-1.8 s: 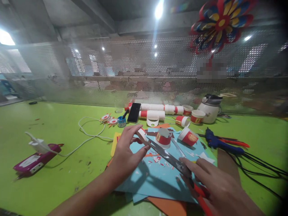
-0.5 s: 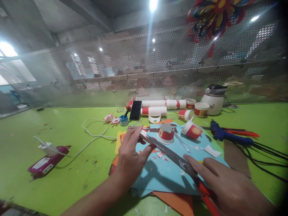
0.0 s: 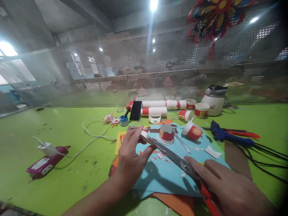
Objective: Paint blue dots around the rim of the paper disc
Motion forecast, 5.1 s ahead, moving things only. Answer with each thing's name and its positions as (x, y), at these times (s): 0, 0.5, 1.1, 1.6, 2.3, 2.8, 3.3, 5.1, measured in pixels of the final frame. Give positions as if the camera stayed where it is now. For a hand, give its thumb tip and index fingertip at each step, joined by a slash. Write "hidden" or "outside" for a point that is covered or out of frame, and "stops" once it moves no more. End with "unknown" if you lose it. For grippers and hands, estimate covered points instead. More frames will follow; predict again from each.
scissors with red and yellow handles: (188, 169) (188, 170) (188, 170) (188, 171) (189, 172) (189, 172) (189, 171) (192, 154)
white paper disc with orange emblem: (144, 136) (144, 136) (145, 137) (145, 136) (145, 137) (145, 136) (145, 137) (152, 141)
left hand: (151, 142)/(146, 127) (150, 142)/(147, 126) (150, 143)/(146, 127) (151, 143)/(146, 127) (150, 143)/(146, 126) (149, 143)/(146, 126) (148, 142)/(147, 126) (155, 147)/(152, 131)
right hand: (202, 180)/(186, 160) (203, 182)/(187, 162) (203, 186)/(185, 163) (205, 187)/(187, 166) (206, 186)/(188, 167) (205, 186)/(187, 166) (204, 187)/(187, 167) (192, 158)/(186, 149)

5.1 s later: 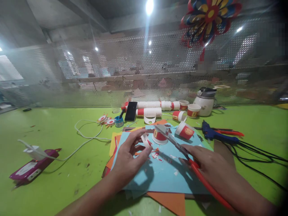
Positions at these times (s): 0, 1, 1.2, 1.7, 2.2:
scissors with red and yellow handles: (184, 152) (179, 153) (178, 154) (177, 150) (178, 151)
white paper disc with orange emblem: (146, 141) (138, 135) (138, 136) (93, 140) (95, 146)
left hand: (149, 147)/(146, 130) (141, 139)/(141, 128) (141, 140)/(139, 130) (93, 143)/(89, 140) (92, 141)/(88, 137)
right hand: (185, 156)/(179, 148) (180, 157)/(178, 150) (179, 158)/(177, 150) (176, 153)/(176, 146) (177, 152)/(174, 147)

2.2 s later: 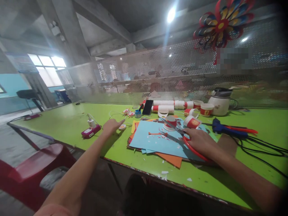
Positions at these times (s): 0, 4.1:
left hand: (121, 123)/(118, 120) (155, 129)/(153, 128)
right hand: (183, 136)/(182, 133) (186, 143)/(186, 134)

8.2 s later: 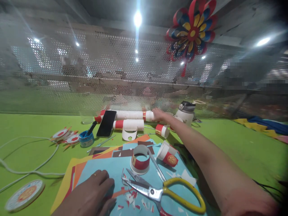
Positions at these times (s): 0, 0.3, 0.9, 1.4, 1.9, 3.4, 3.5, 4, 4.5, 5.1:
short stack of red and white paper cups: (148, 116) (148, 117) (150, 116) (150, 113) (153, 113) (147, 120) (147, 120) (113, 146) (85, 167) (84, 172)
short stack of red and white paper cups: hidden hidden hidden (157, 116) (161, 116) (156, 118) (156, 118) (128, 135) (121, 130) (114, 146)
left hand: (111, 194)/(110, 200) (110, 195)/(110, 201) (113, 196)/(110, 202) (113, 197)/(112, 202) (112, 198)/(113, 202) (111, 200)/(113, 202) (112, 199)/(113, 202) (109, 160)/(99, 136) (90, 158)/(101, 143) (88, 166)/(105, 142)
right hand: (151, 117)/(151, 113) (151, 117)/(150, 114) (152, 116)/(152, 113) (151, 114)/(150, 111) (155, 114)/(153, 111) (154, 128)/(145, 113) (154, 128)/(144, 113) (126, 148)/(112, 137) (106, 154)/(71, 150) (121, 163)/(106, 128)

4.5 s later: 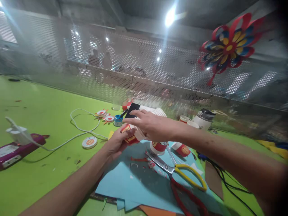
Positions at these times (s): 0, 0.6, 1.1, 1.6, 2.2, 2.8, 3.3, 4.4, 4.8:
short stack of red and white paper cups: (131, 134) (135, 135) (135, 130) (136, 136) (137, 144) (130, 124) (143, 135) (166, 114) (166, 114)
short stack of red and white paper cups: (155, 117) (151, 126) (169, 118) (179, 115) (169, 123) (162, 124) (163, 127) stops
left hand: (138, 129)/(137, 124) (139, 131)/(141, 123) (132, 126)/(134, 123) unknown
right hand: (143, 130)/(123, 122) (157, 136)/(147, 114) (179, 127)/(170, 107) (185, 114)/(175, 110) (171, 121)/(169, 118) (165, 121)/(164, 119) (162, 120)/(157, 112) (165, 111)/(166, 111) (162, 112)/(162, 112)

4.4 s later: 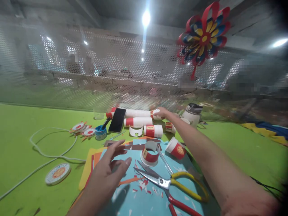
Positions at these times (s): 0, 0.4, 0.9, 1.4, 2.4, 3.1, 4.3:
single red and white paper cup: (170, 128) (170, 128) (170, 128) (170, 128) (170, 128) (168, 130) (186, 145)
left hand: (129, 154)/(125, 142) (134, 159)/(133, 150) (136, 161)/(135, 152) (139, 163)/(136, 154) (138, 167)/(138, 160) (136, 166)/(135, 159) (137, 169)/(137, 159)

